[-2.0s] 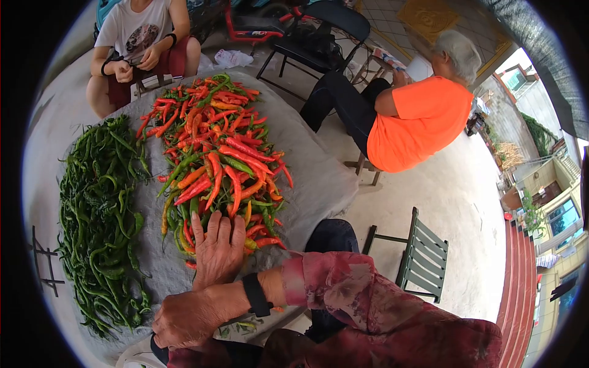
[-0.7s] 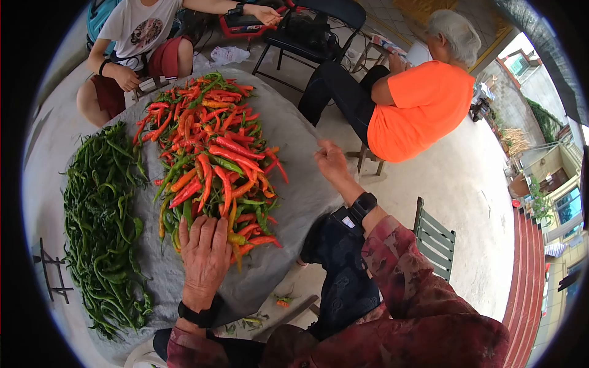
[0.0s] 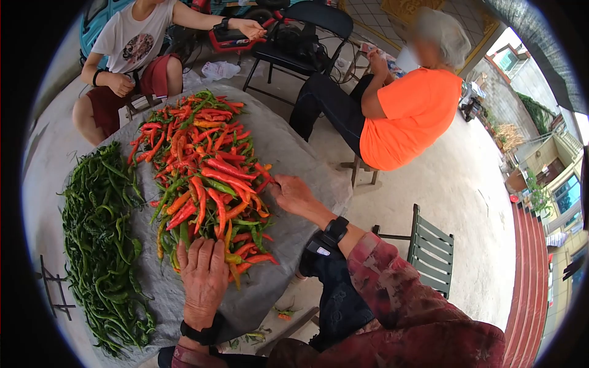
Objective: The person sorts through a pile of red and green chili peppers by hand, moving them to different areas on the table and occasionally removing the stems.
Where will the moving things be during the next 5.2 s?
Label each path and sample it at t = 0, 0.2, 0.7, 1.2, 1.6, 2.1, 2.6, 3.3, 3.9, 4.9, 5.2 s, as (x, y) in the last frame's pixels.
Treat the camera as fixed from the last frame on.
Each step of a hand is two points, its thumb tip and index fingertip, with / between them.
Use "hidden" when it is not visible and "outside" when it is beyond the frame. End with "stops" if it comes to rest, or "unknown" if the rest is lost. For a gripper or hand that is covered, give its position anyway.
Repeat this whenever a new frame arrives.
long red-orange chili pepper: (265, 173) (271, 168) (258, 165) hidden hidden hidden (231, 155) (204, 215) (203, 229) (210, 226) (209, 227)
left hand: (217, 262)/(218, 241) (218, 261)/(219, 242) (220, 259)/(220, 242) (220, 260)/(219, 241) (220, 260)/(219, 240) (221, 259)/(220, 240) (218, 260)/(219, 240) (197, 235)/(179, 213) (206, 240)/(199, 230) (209, 242)/(202, 234) (209, 244)/(201, 235)
right hand: (269, 188)/(273, 187) (279, 176)/(283, 179) (264, 171)/(267, 161) (205, 220)/(196, 204) (207, 226)/(199, 208) (208, 220)/(202, 205) (259, 153)/(256, 147) (221, 199)/(216, 203) (209, 242)/(199, 226) stops

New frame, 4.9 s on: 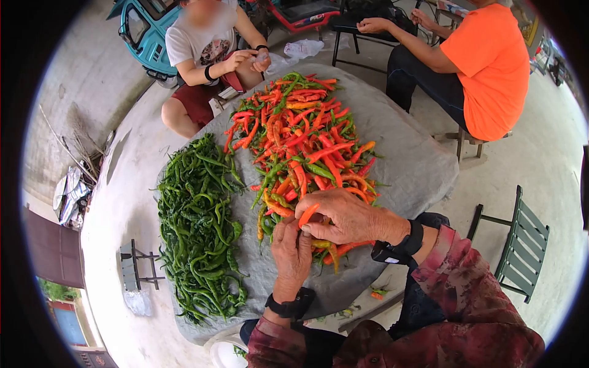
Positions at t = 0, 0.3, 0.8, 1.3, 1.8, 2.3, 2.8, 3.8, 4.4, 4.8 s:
long red-orange chili pepper: (308, 214) (308, 216) (307, 217) (308, 218) (306, 220) (304, 221) (303, 223) (305, 227) (309, 226) (322, 191)
right hand: (309, 231)/(302, 216) (309, 231)/(302, 215) (309, 232)/(300, 214) (309, 232)/(301, 216) (305, 231)/(301, 217) (305, 231)/(300, 217) (305, 230)/(300, 218) (302, 236)/(301, 219) (303, 243)/(301, 220) (310, 204)/(313, 196)

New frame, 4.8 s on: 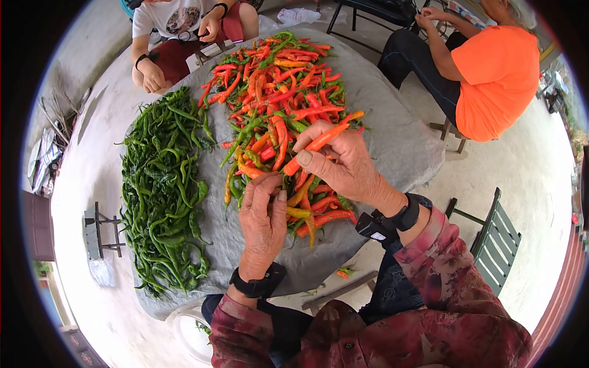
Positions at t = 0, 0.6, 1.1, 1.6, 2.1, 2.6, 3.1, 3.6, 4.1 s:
long red-orange chili pepper: (315, 145) (269, 139) (269, 139) (269, 139) (269, 139) (269, 146) (299, 105) (259, 172) (238, 200)
pair of curved orange chili peppers: hidden hidden (297, 146) (317, 81) (284, 118) (289, 114) stops
left hand: (281, 191)/(280, 179) (246, 181)/(247, 175) (263, 185)/(258, 175) (272, 190)/(263, 170) (269, 193)/(264, 179) (272, 193)/(270, 181) (289, 200)/(296, 190) (279, 193)/(274, 177) (241, 190)/(250, 171)
right hand: (295, 161)/(299, 153) (294, 173)/(291, 161) (317, 117)/(319, 113) (375, 59)/(364, 52) (321, 116)/(323, 110) (288, 175)/(282, 167) (338, 100)/(331, 98) (304, 137)/(296, 139) (278, 175)/(279, 170)

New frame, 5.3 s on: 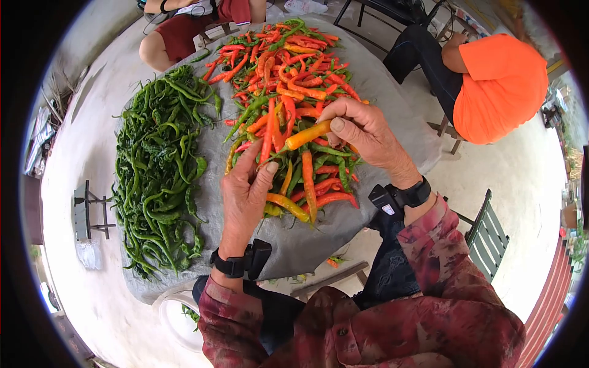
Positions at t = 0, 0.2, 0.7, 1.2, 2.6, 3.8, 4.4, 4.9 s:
curved yellow-orange chili pepper: (308, 134) (308, 134) (299, 129) (269, 119) (278, 121) (278, 121) (278, 121) hidden
long green chili pepper: hidden hidden hidden hidden (260, 123) (294, 147) stops
curved yellow chili pepper: (288, 204) (288, 204) (288, 204) (288, 204) (272, 207) (289, 103) stops
left hand: (275, 162)/(263, 142) (291, 173)/(273, 139) (278, 167)/(272, 163) (254, 156)/(263, 165) (249, 155)/(256, 164) (273, 170)/(267, 152) (298, 192)/(291, 167) (275, 185)/(264, 157)
right hand: (331, 124)/(321, 123) (329, 122)/(321, 123) (321, 123)/(313, 114) (332, 150)/(334, 140) (291, 218)/(286, 201) (324, 129)/(321, 123) (324, 153)/(300, 134) (344, 97)/(337, 84)

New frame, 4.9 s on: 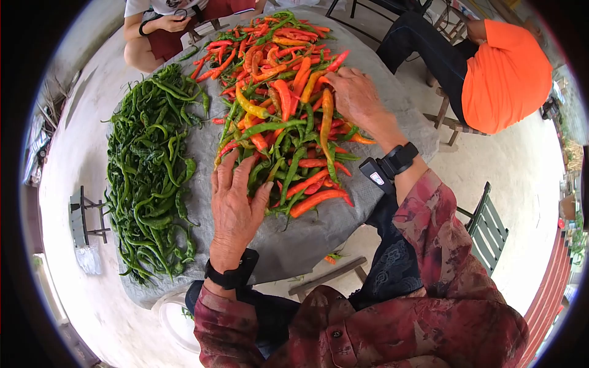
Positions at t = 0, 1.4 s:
left hand: (265, 186)/(251, 157) (275, 182)/(268, 155)
right hand: (335, 90)/(328, 76) (351, 118)/(345, 112)

